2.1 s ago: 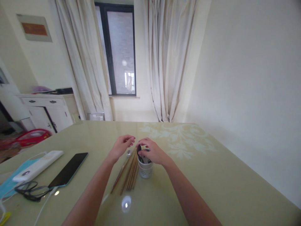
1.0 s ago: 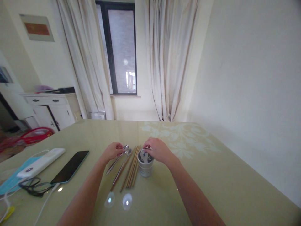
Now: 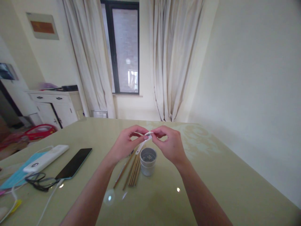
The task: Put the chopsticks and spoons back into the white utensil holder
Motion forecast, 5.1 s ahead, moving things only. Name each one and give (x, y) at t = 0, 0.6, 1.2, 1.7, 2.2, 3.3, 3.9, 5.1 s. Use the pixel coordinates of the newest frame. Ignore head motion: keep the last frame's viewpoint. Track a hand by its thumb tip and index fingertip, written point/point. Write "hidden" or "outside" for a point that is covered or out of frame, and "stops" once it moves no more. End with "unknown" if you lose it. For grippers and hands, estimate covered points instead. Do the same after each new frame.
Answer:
white utensil holder: (148, 163) (147, 163) (147, 161) (168, 164) (168, 163) (168, 165) (166, 169) (166, 171)
white ceramic spoon: (145, 141) (125, 152) (128, 151) (131, 151) (148, 152) (141, 152) (140, 149) (140, 149)
bunch of wooden chopsticks: (134, 168) (134, 168) (134, 168) (139, 161) (151, 161) (149, 161) (149, 158) (149, 158)
left hand: (149, 135)/(149, 134) (127, 147)/(127, 147) (130, 152)/(129, 147) (141, 164)/(136, 151) (148, 165)/(151, 153) (146, 166)/(151, 156) (148, 165)/(148, 164) (149, 159)/(149, 159)
right hand: (152, 134)/(150, 134) (143, 153)/(145, 147) (143, 165)/(144, 149) (165, 166)/(171, 145) (165, 169)/(168, 151) (165, 170)/(167, 156) (162, 178)/(163, 160) (174, 134)/(173, 140)

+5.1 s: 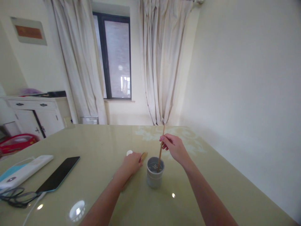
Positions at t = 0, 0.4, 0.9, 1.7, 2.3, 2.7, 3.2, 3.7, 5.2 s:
wooden chopstick: (161, 148) (157, 153) (156, 153) (156, 153) (156, 153) (156, 153) (156, 153) (156, 153) hidden
wooden chopstick: hidden hidden hidden (162, 146) (160, 152) (158, 154) (157, 154) (157, 154) hidden
wooden chopstick: hidden hidden hidden hidden hidden (136, 172) (155, 145) (164, 149) hidden
left hand: (140, 164)/(140, 164) (141, 165)/(141, 165) (140, 165)/(142, 166) (152, 143)/(149, 151) (140, 163)/(139, 163) (140, 162)/(140, 164) (156, 144)/(154, 148) (137, 161)/(137, 163) (135, 161)/(136, 162)
right hand: (161, 137)/(161, 143) (156, 144)/(158, 152) (155, 146)/(157, 154) (166, 132)/(165, 136) (159, 142)/(159, 148) (158, 142)/(157, 151) (161, 133)/(157, 138) (166, 135)/(162, 137) (161, 137)/(161, 136)

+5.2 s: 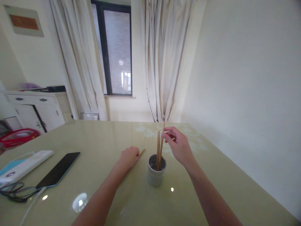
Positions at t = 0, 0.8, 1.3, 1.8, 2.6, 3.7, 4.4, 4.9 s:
wooden chopstick: (162, 144) (160, 151) hidden hidden hidden hidden hidden hidden
wooden chopstick: hidden hidden (144, 154) (166, 140) (164, 144) (159, 147) (160, 149) hidden
wooden chopstick: hidden hidden hidden hidden hidden (135, 162) (133, 160) (153, 146)
left hand: (136, 157)/(137, 158) (136, 160)/(136, 160) (152, 145)/(149, 147) (156, 151)/(157, 149) (154, 155)/(155, 153) (136, 159)/(136, 158) (140, 148)/(139, 149) (153, 138)/(153, 143)
right hand: (163, 134)/(163, 132) (157, 143)/(157, 137) (156, 136)/(154, 135) (170, 128)/(178, 126) (162, 134)/(166, 132) (160, 140)/(159, 140) (160, 140)/(162, 140) (163, 131)/(162, 134)

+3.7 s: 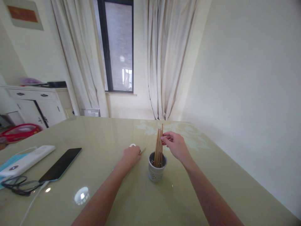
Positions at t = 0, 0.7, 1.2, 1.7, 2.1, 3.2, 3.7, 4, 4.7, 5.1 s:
white ceramic spoon: (132, 146) (132, 146) (132, 146) (132, 146) (132, 150) (157, 155) (159, 161) stops
metal spoon: hidden hidden hidden (130, 160) (130, 160) (133, 156) (132, 155) (132, 143) (163, 136) (158, 144)
wooden chopstick: (136, 158) (135, 156) (156, 143) (167, 144) (163, 147) hidden hidden hidden hidden hidden
left hand: (138, 155)/(138, 155) (142, 145)/(141, 146) (156, 135)/(155, 141) (132, 147)/(129, 147) (131, 149)/(130, 147) (135, 153)/(135, 153) (134, 153)/(133, 151) (136, 143)/(134, 142) (152, 140)/(154, 143) (151, 149)/(155, 151)
right hand: (162, 137)/(161, 137) (162, 138)/(164, 137) (166, 129)/(165, 132) (168, 132)/(168, 135) (163, 140)/(164, 144) (160, 146)/(160, 150) (160, 155)/(159, 159) (157, 150)/(161, 156) (175, 128)/(173, 129) (164, 137)/(163, 140)

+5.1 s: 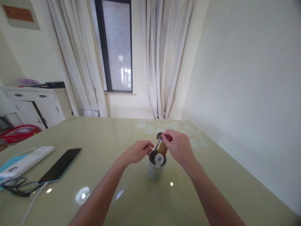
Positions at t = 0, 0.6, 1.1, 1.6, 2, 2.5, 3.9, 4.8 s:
white utensil holder: (157, 166) (157, 166) (157, 166) (157, 166) (157, 166) (157, 166) (187, 155) (190, 153)
white ceramic spoon: (159, 160) (159, 160) (159, 160) (159, 160) (159, 160) (159, 160) (186, 147) (187, 148)
metal spoon: (158, 143) (156, 150) (155, 151) (155, 151) (155, 151) (154, 151) (181, 140) (182, 140)
metal spoon: hidden (133, 155) (140, 142) (168, 134) (166, 138) (162, 146) (188, 138) (189, 138)
bunch of wooden chopsticks: (163, 148) (163, 148) (163, 148) (163, 148) (163, 148) (163, 148) (187, 135) (186, 135)
left hand: (151, 148)/(155, 150) (135, 155)/(135, 152) (146, 135)/(142, 136) (157, 137)/(157, 139) (155, 150)/(155, 145) (155, 149)/(154, 144) (145, 165)/(145, 168) (147, 166)/(142, 175)
right hand: (164, 136)/(163, 139) (159, 142)/(162, 149) (157, 135)/(156, 129) (176, 125)/(173, 125) (169, 129)/(166, 131) (163, 140)/(163, 147) (181, 154)/(190, 144) (169, 156)/(172, 157)

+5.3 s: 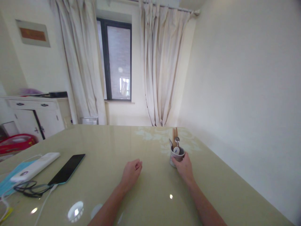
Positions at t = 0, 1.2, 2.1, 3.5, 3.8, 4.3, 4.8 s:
white utensil holder: (177, 157) (137, 169) (138, 167) (139, 165) stops
white ceramic spoon: (176, 151) (135, 164) (139, 158) stops
metal spoon: (171, 144) (132, 153) (132, 152) stops
metal spoon: (177, 142) (140, 152) (137, 149) stops
bunch of wooden chopsticks: (175, 139) (138, 149) (110, 132) (120, 169) (125, 165) (124, 162) (124, 162)
left hand: (141, 162)/(135, 169) (146, 136)/(144, 138) (101, 111)/(102, 111) (123, 188)/(124, 168) (131, 189)/(134, 168) (126, 180)/(129, 168) (136, 149)/(132, 153)
right hand: (173, 156)/(178, 151) (132, 179)/(137, 159) (132, 178)/(138, 161) (134, 173)/(141, 159) stops

